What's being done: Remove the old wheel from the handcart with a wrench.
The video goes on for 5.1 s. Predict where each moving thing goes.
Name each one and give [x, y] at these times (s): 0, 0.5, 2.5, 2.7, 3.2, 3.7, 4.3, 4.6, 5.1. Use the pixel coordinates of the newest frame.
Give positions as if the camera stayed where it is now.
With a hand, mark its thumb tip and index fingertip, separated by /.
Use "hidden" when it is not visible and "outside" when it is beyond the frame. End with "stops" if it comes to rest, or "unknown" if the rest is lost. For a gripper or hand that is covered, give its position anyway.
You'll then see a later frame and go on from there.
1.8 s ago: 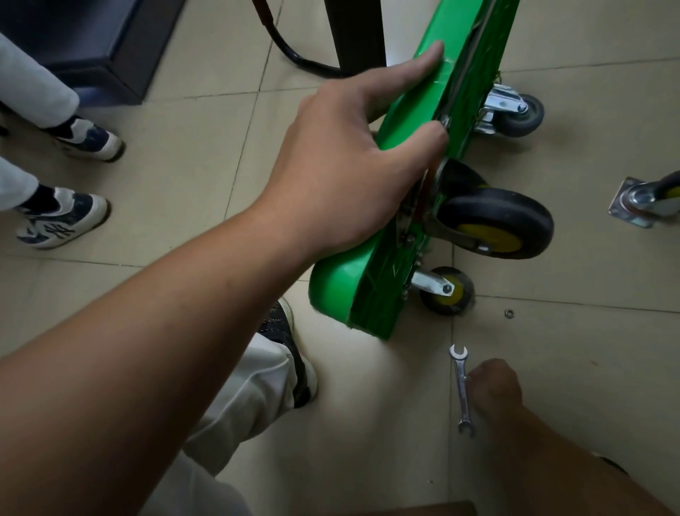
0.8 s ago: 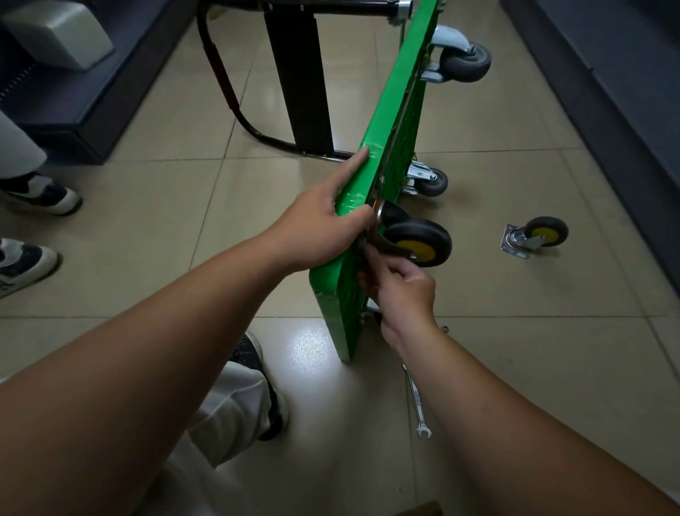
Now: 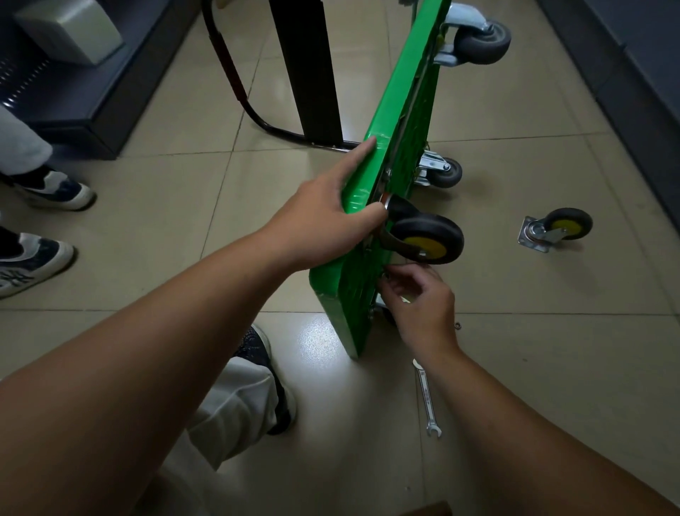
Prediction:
green handcart: [391, 170] [391, 171] hidden [398, 185] [396, 185] [385, 152] [327, 159] [322, 150] [345, 160]
silver open-end wrench: [426, 398] [426, 398] hidden [419, 393] [426, 370] [477, 195] [285, 142] [311, 105] [337, 120]
small metal nut: [405, 299] hidden [437, 344] stops
right hand: [382, 284]/[386, 270] [413, 326]/[420, 323] unknown

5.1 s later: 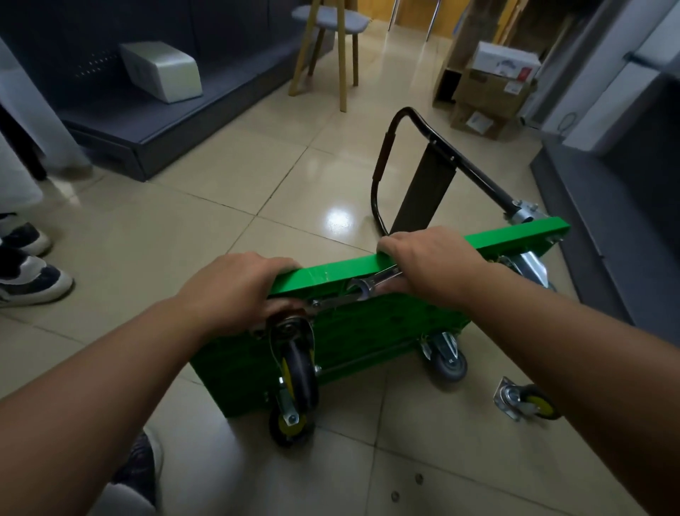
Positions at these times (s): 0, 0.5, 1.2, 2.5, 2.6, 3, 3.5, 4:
green handcart: [377, 314] [389, 358] [397, 372] [376, 380] [374, 379] [373, 377] [369, 374] [370, 371]
silver open-end wrench: [382, 279] [404, 327] [364, 323] hidden hidden [302, 349] [306, 333] [305, 329]
left hand: [304, 299]/[306, 266] [309, 330]/[318, 290] [310, 318]/[322, 281] [294, 312]/[289, 293] [294, 313]/[284, 294] [294, 319]/[291, 288] stops
right hand: [367, 290]/[386, 254] [386, 334]/[406, 296] [387, 307]/[385, 299] [319, 294]/[323, 320] [324, 292]/[322, 317] [343, 283]/[353, 309] [346, 285]/[351, 289] [313, 301]/[339, 287]

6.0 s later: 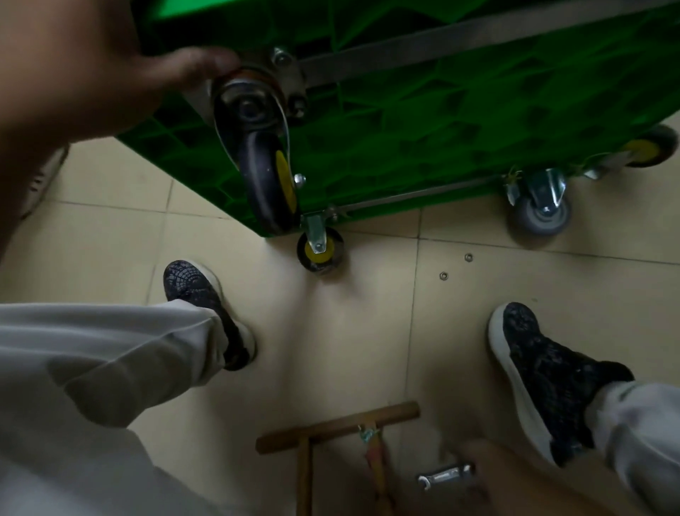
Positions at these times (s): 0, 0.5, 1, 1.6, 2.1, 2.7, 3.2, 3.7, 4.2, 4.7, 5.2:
green handcart: hidden hidden hidden [422, 82] [396, 76] [409, 69] [403, 67] [398, 66] [377, 59] [367, 70] [361, 62]
silver open-end wrench: [446, 475] hidden hidden [376, 97] [334, 20] outside outside outside outside outside outside

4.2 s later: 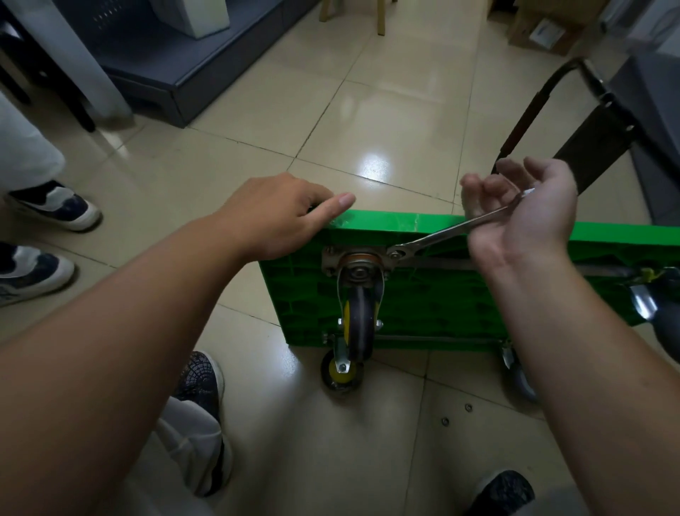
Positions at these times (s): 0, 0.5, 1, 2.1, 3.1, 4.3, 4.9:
green handcart: [462, 282] [452, 282] [450, 278] [502, 285] [487, 287] [467, 283] [465, 282]
silver open-end wrench: [457, 229] [440, 237] [425, 231] [440, 227] [453, 247] [424, 233] [411, 235]
left hand: [352, 195]/[335, 219] [345, 195]/[327, 215] [334, 186]/[301, 226] [385, 231]/[353, 216] [394, 247]/[351, 223] [363, 223]/[322, 225] [345, 188]/[320, 222]
right hand: [521, 161]/[502, 164] [530, 163]/[534, 185] [506, 138]/[515, 166] [501, 129]/[507, 154] [549, 203]/[555, 233] [498, 140]/[505, 176] [461, 118]/[463, 167]

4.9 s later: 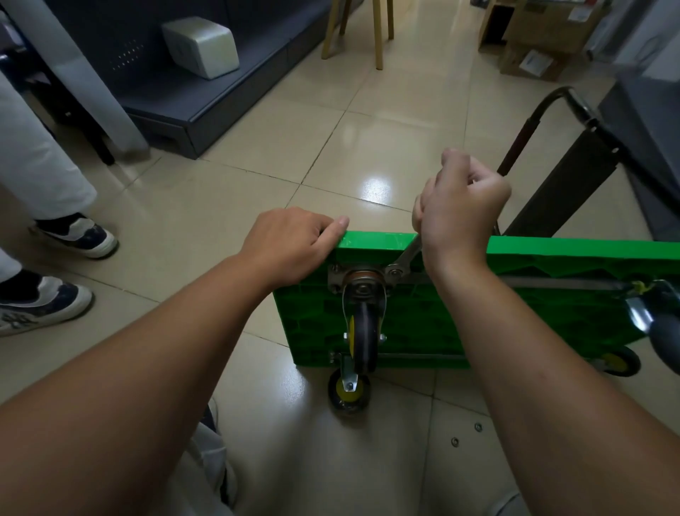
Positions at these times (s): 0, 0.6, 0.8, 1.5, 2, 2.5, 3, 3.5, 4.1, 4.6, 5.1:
silver open-end wrench: [409, 255] [349, 216] [372, 224] [446, 250] [435, 254] [445, 261] [441, 259] [417, 260] [403, 260] [358, 203] [409, 284]
left hand: [348, 214]/[326, 245] [334, 227]/[321, 240] [307, 242]/[305, 241] [340, 213]/[316, 246] [338, 211]/[313, 243] [338, 211]/[312, 246] [338, 210]/[311, 244] [338, 211]/[311, 246] [337, 212]/[313, 246] [330, 219]/[315, 243] [340, 218]/[324, 245]
right hand: [449, 152]/[453, 195] [322, 187]/[336, 227] [292, 214]/[314, 251] [538, 171]/[543, 207] [512, 178]/[513, 214] [523, 203]/[524, 238] [520, 201]/[520, 232] [458, 172]/[461, 208] [425, 159]/[417, 194] [318, 180]/[345, 225] [430, 180]/[442, 215]

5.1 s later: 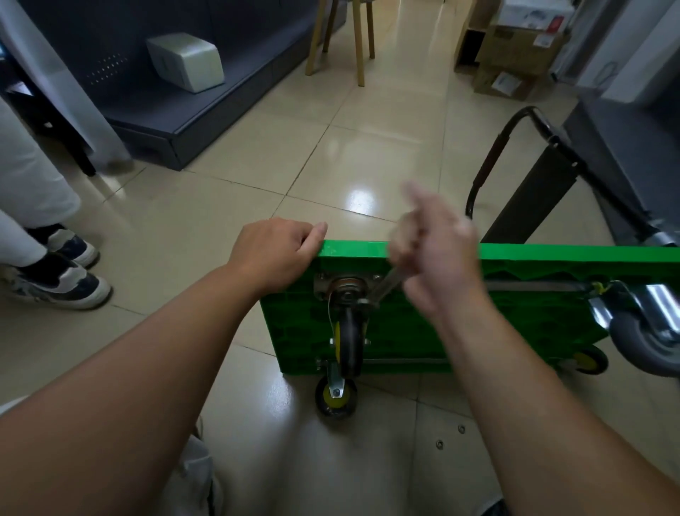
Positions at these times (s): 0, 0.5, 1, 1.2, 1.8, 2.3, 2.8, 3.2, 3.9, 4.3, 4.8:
green handcart: [441, 303] [462, 309] [462, 309] [462, 309] [450, 299] [450, 298] [454, 298] [452, 308] [444, 300] [447, 296] [458, 310]
silver open-end wrench: [387, 285] [455, 277] [417, 288] [405, 313] [376, 299] [381, 297] [411, 283] [425, 288] [380, 301] [386, 296] [403, 271]
left hand: [323, 226]/[309, 252] [406, 282]/[414, 264] [393, 269]/[402, 247] [365, 246]/[365, 224] [361, 244]/[353, 237] [361, 244]/[354, 238] [367, 243]/[354, 237] stops
right hand: [404, 190]/[415, 221] [527, 228]/[531, 255] [437, 311]/[439, 322] [421, 332]/[423, 354] [375, 309]/[369, 329] [384, 303]/[376, 326] [418, 283]/[449, 304] [435, 290]/[473, 307] [380, 313]/[375, 337] [390, 306]/[384, 326] [415, 270]/[451, 266]

